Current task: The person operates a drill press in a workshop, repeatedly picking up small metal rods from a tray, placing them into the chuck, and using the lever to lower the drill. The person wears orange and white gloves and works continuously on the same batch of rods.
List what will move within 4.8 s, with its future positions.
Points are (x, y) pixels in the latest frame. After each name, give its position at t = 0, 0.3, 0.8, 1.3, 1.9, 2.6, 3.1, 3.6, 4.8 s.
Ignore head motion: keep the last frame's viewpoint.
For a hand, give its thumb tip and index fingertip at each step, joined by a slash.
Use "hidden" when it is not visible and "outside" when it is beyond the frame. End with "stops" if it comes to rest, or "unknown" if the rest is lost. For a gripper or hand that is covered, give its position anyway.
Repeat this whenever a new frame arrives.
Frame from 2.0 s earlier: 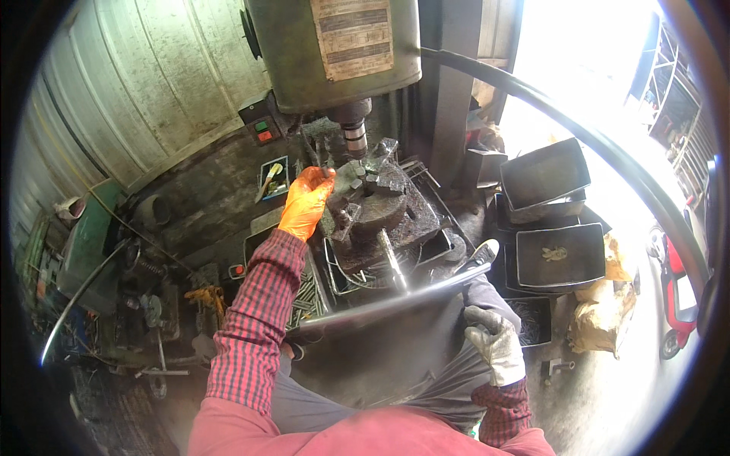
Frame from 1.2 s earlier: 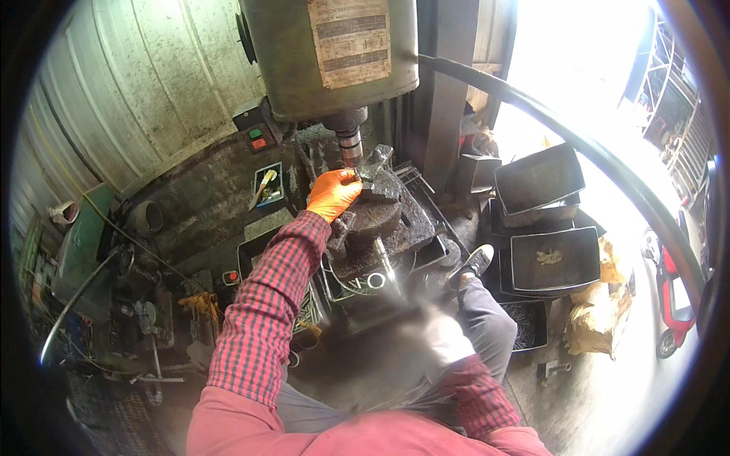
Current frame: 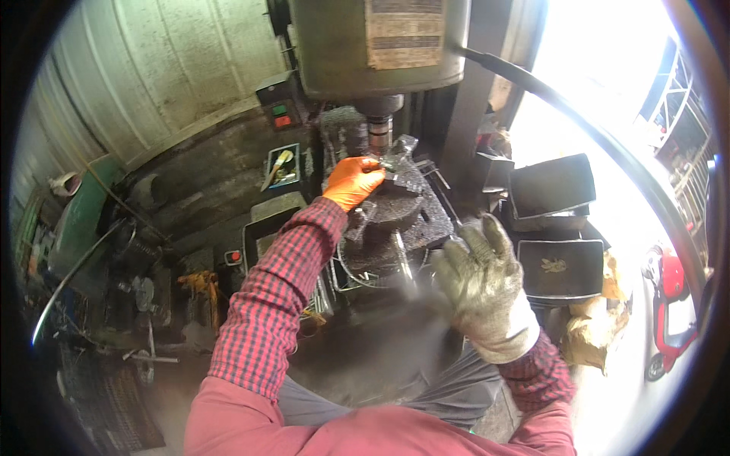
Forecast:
small wooden-handled brush: (276, 169) (276, 169) (276, 169) (274, 175) (278, 192) (272, 161) (275, 169) stops
chuck key with long pipe handle: (416, 294) (413, 299) (409, 305) (405, 306) (406, 306) (408, 306) (407, 308) (413, 304) (413, 304)
long curved drill press lever: (616, 146) (616, 146) (616, 146) (616, 146) (616, 146) (616, 146) (616, 146) hidden (586, 191)
left hand: (383, 171)/(378, 167) (385, 175)/(380, 171) (267, 181)/(246, 164) (260, 181)/(258, 177) (254, 197)/(258, 193) (258, 178)/(259, 175) (265, 201)/(237, 192) (250, 247)/(241, 240) (277, 257)/(265, 246)
right hand: (444, 292)/(446, 254) (465, 254)/(483, 257) (475, 262)/(485, 269) (476, 262)/(487, 273) (474, 261)/(486, 275) (476, 262)/(486, 275) (483, 257)/(489, 263) unknown

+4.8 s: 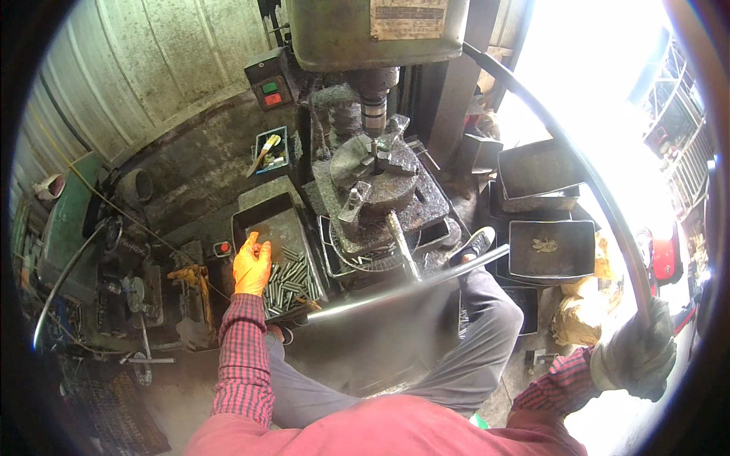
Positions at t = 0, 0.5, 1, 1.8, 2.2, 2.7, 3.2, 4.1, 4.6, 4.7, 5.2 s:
long curved drill press lever: (587, 168) (580, 168) (574, 171) (568, 177) (580, 172) (586, 171) (595, 169) (612, 164) (623, 156) (624, 155) (631, 144)
left hand: (268, 245)/(256, 234) (267, 246)/(255, 234) (268, 246)/(256, 234) (269, 244)/(256, 232) (268, 241)/(255, 229) (270, 241)/(256, 228) (270, 240)/(256, 228) (270, 241)/(257, 228) (271, 239)/(258, 226) (271, 239)/(258, 226) (268, 242)/(266, 247)
right hand: (665, 302)/(651, 335) (662, 307)/(652, 328) (656, 318)/(640, 338) (639, 307)/(630, 335) (658, 295)/(648, 317) (663, 294)/(655, 307) (671, 281)/(662, 312) (685, 265)/(680, 303) (701, 262)/(700, 288) unknown

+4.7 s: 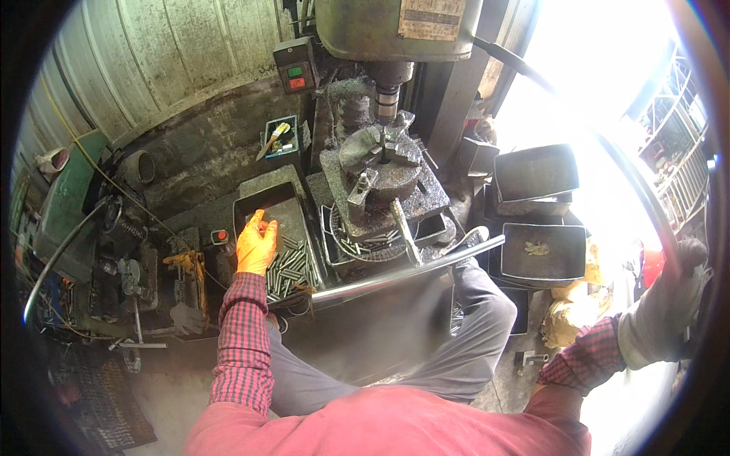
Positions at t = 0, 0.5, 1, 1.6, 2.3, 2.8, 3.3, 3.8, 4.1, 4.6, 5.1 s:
small metal rod: (383, 141) (383, 141) (383, 141) (383, 141) (383, 141) (381, 135) (377, 134) (340, 153) (312, 194) (288, 223) (271, 242)
chuck key with long pipe handle: (412, 272) (412, 272) (416, 270) (411, 269) (419, 261) (429, 254) (430, 262) (414, 264) stops
left hand: (274, 224)/(261, 211) (272, 225)/(269, 231) (355, 297)/(352, 275) (339, 298)/(348, 289) (386, 288)/(381, 264) (382, 144)/(373, 138) (381, 142)/(372, 142) (317, 147)/(326, 146) (286, 188)/(302, 187) (263, 219)/(277, 221) (247, 242)/(257, 240)
right hand: (690, 251)/(691, 275) (624, 229)/(615, 204) (510, 219)/(489, 216) (510, 214)/(500, 224) (490, 188)/(463, 209) (477, 215)/(484, 188) (411, 283)/(427, 241) (451, 337)/(444, 303) (443, 339)/(434, 311) (447, 343)/(440, 316) (439, 340)/(429, 315)

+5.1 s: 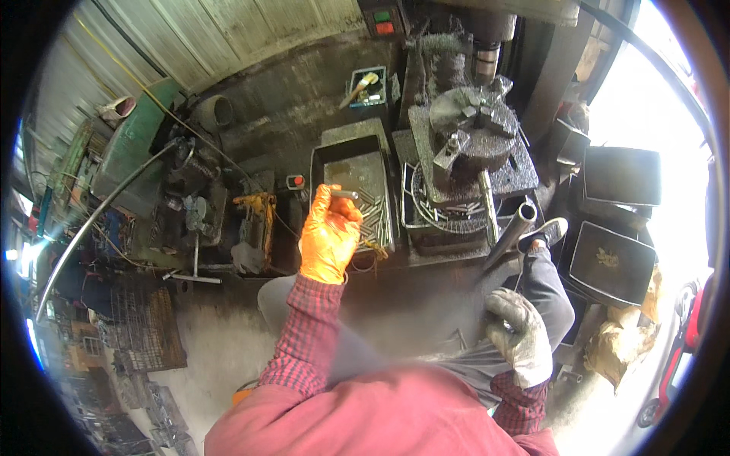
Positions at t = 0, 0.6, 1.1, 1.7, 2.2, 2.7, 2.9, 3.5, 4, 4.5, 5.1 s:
small metal rod: (344, 194) (288, 195) (300, 193) (304, 191) (288, 191) (297, 190) (299, 190) (315, 196) (307, 219) (275, 217) (273, 216)
yellow air blow gun: (378, 251) (373, 248) (396, 265) (367, 266) (365, 266) (369, 270) (368, 271) (372, 270) (364, 275) (359, 284) (357, 299)
left hand: (318, 191)/(330, 190) (280, 194)/(287, 193) (295, 189)/(299, 188) (298, 187)/(300, 184) (293, 187)/(293, 184) (309, 192)/(305, 181) (310, 191)/(306, 180) (319, 200)/(322, 187) (310, 222)/(315, 212) (282, 215)/(283, 207) (275, 217)/(277, 208)
right hand: (493, 334)/(492, 304) (378, 261)/(395, 255) (444, 285)/(447, 227) (380, 284)/(392, 259) (377, 285)/(387, 258) (380, 291)/(390, 264) (382, 290)/(390, 263) (383, 288)/(395, 262) (374, 295)/(386, 272) (373, 307)/(380, 279) (372, 317)/(376, 289)

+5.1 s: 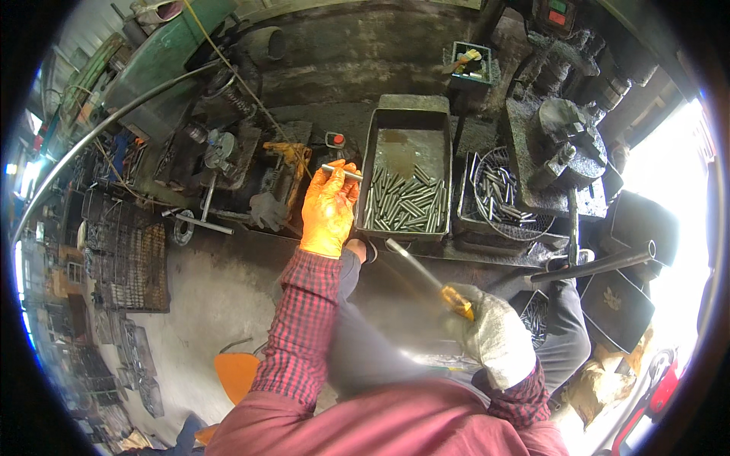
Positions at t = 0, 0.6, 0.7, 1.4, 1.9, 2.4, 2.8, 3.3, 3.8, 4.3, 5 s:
small metal rod: (342, 172) (336, 178) (332, 177) (454, 213) (490, 207) hidden hidden hidden hidden hidden hidden
small metal rod: hidden hidden hidden hidden hidden hidden hidden hidden (411, 155) (574, 115) (575, 114)
chuck key with long pipe handle: (585, 269) (585, 269) (585, 269) (585, 269) (585, 269) (585, 269) (585, 269) (585, 269) (585, 269) (588, 274) (569, 271)
yellow air blow gun: (455, 300) (453, 293) (457, 279) (459, 258) (448, 248) (437, 239) stops
left hand: (335, 173)/(339, 164) (326, 174)/(337, 169) (324, 174)/(333, 167) (451, 208)/(460, 206) (484, 212)/(484, 209) (425, 203)/(428, 198) (386, 198)/(383, 195) (378, 204)/(372, 199) (414, 160)/(412, 162) (560, 107)/(560, 104) (565, 121)/(560, 117)
right hand: (448, 319)/(453, 285) (447, 309)/(453, 283) (450, 292)/(456, 272) (455, 263)/(475, 243) (482, 313)/(501, 295) (470, 315)/(479, 298) (457, 317)/(465, 301) (456, 315)/(465, 299) (509, 297)/(501, 286) (634, 251)/(633, 237) (527, 308)/(569, 246)

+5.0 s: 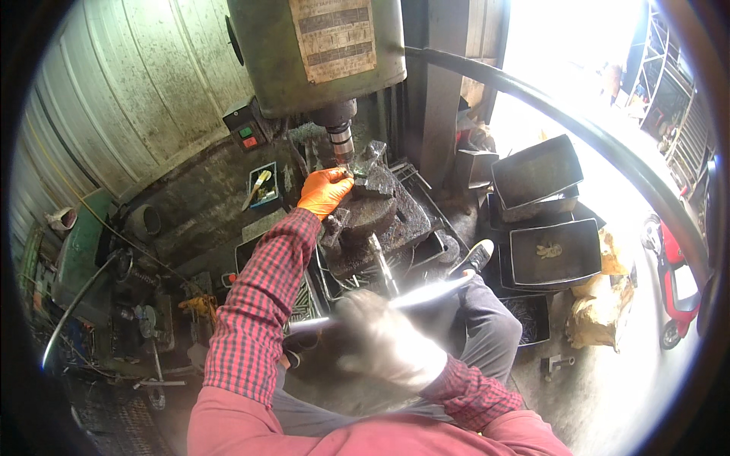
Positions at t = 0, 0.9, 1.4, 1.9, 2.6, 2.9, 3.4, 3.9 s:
small wooden-handled brush: (255, 189) (255, 189) (255, 189) (255, 189) (255, 189) (255, 186) (255, 197) (331, 176)
chuck key with long pipe handle: (394, 303) (400, 302) (386, 307) (409, 299) (422, 302) (424, 301) (417, 301) (411, 301)
left hand: (351, 180)/(349, 179) (356, 180)/(351, 177) (357, 181)/(352, 177) (359, 181)/(353, 176) (259, 208)/(240, 197) (251, 196)/(248, 192) (243, 199)/(239, 199) (306, 189)/(312, 187)
right hand: (358, 354)/(353, 295) (407, 323)/(410, 269) (398, 296)/(408, 241) (390, 293)/(374, 302) (429, 313)/(410, 320) (422, 318)/(405, 325) (424, 318)/(406, 325) (422, 325)/(407, 327)

